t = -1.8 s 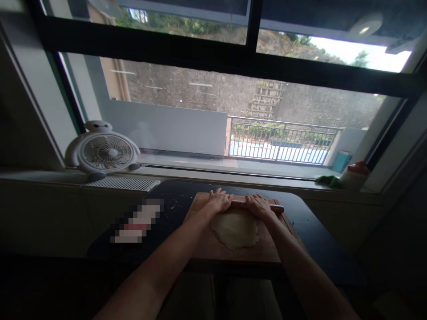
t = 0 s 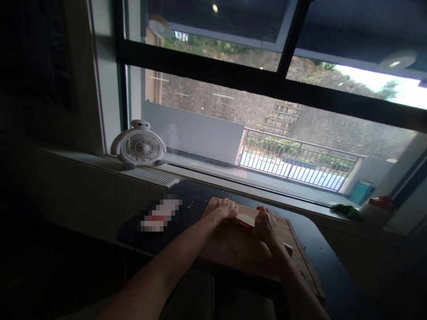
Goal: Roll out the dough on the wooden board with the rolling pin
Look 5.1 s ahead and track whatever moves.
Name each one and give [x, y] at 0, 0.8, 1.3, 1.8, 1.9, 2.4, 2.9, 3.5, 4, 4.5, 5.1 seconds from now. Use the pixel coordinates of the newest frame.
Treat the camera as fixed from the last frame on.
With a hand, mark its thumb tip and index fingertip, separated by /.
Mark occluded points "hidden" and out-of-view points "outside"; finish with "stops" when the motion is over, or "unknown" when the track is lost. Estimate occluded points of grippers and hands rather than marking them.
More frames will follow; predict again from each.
wooden rolling pin with red label: [250, 228] [249, 231] [245, 246] [248, 232] [246, 235] [243, 239] [244, 237] [245, 230] [242, 248] [246, 230] [246, 232]
left hand: [239, 207]/[235, 209] [237, 211]/[235, 211] [227, 223]/[227, 222] unknown
right hand: [261, 215]/[257, 210] [264, 228]/[262, 229] [251, 258]/[254, 240] [258, 228]/[259, 227] [256, 235]/[258, 230] [252, 244]/[255, 234] [256, 236]/[257, 231] [258, 216]/[258, 218] [256, 259]/[260, 241] [259, 219]/[259, 220] [260, 222]/[259, 223]

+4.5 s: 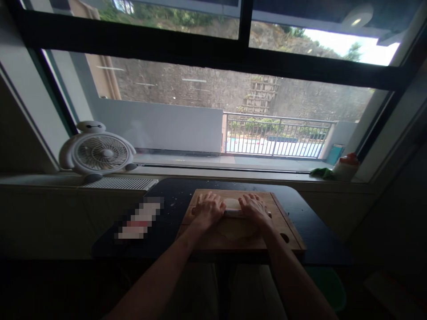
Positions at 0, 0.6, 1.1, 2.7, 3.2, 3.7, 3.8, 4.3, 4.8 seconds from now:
wooden rolling pin with red label: [232, 213] [231, 215] [231, 218] [234, 205] [231, 218] [232, 202] [232, 203] [231, 215] [231, 205]
left hand: [224, 202]/[221, 200] [221, 204]/[221, 201] [223, 214]/[221, 206] [227, 191]/[224, 188] [225, 218]/[224, 205] [224, 188]/[221, 187] [224, 190]/[221, 190] [221, 213]/[220, 204] [218, 198]/[216, 202]
right hand: [242, 200]/[243, 201] [243, 203]/[243, 203] [244, 209]/[245, 207] [246, 192]/[247, 197] [248, 211]/[250, 207] [245, 184]/[246, 189] [246, 186]/[246, 192] [245, 206]/[247, 203] [245, 192]/[244, 195]

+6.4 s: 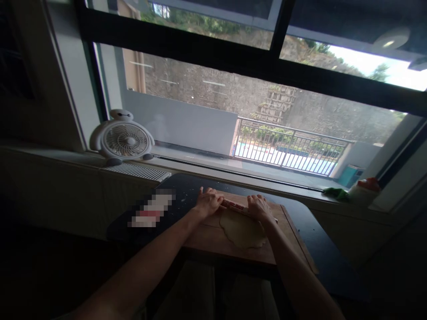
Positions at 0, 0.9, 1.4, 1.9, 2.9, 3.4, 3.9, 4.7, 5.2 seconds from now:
wooden rolling pin with red label: [238, 208] [258, 225] [255, 233] [259, 232] [259, 232] [258, 230] [261, 226] [258, 230] [252, 231]

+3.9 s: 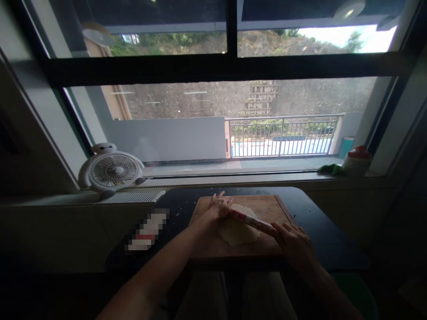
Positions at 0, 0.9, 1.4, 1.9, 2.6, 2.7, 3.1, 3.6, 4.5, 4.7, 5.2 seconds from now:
wooden rolling pin with red label: [251, 221] [250, 225] [244, 229] [243, 229] [239, 216] [240, 218] [236, 229] [223, 224] [213, 236] [213, 229] [213, 229]
right hand: [274, 231]/[271, 226] [266, 234]/[261, 228] [259, 228]/[259, 231] [258, 233]/[257, 225] unknown

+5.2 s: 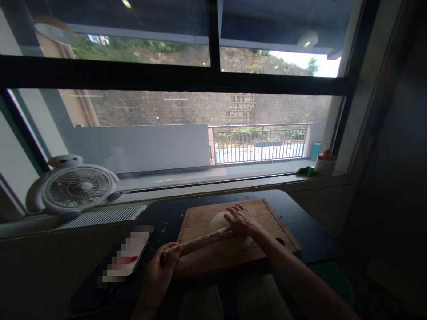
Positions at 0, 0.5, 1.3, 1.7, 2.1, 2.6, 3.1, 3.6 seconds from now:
wooden rolling pin with red label: [206, 240] [204, 232] [209, 234] [212, 233] [219, 243] [222, 247] [221, 243] [230, 243]
left hand: [180, 247]/[177, 245] [181, 239]/[180, 240] [186, 241]/[186, 242] [192, 252]/[191, 244] [205, 268]/[205, 255] [213, 273]/[214, 251] [220, 280]/[217, 258] [230, 284]/[228, 262]
right hand: [226, 216]/[225, 211] [227, 202]/[226, 200] [230, 206]/[229, 205] [222, 204]/[225, 197] [229, 204]/[230, 198] [220, 208]/[221, 198] [214, 207]/[214, 199] [229, 206]/[228, 209]

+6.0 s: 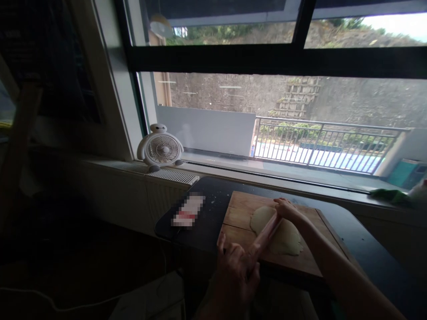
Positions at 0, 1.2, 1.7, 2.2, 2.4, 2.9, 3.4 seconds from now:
wooden rolling pin with red label: [264, 236] [254, 230] [262, 229] [261, 227] [264, 230] [255, 222] [262, 229]
left hand: [255, 267]/[262, 247] [245, 245]/[246, 231] [249, 241]/[249, 231] [243, 240]/[241, 226] [245, 237]/[243, 223] stops
right hand: [276, 205]/[271, 200] [267, 199]/[265, 203] [285, 212]/[283, 209] [288, 216]/[280, 212] [302, 230]/[293, 225] [281, 204]/[275, 205] [295, 219]/[289, 223]

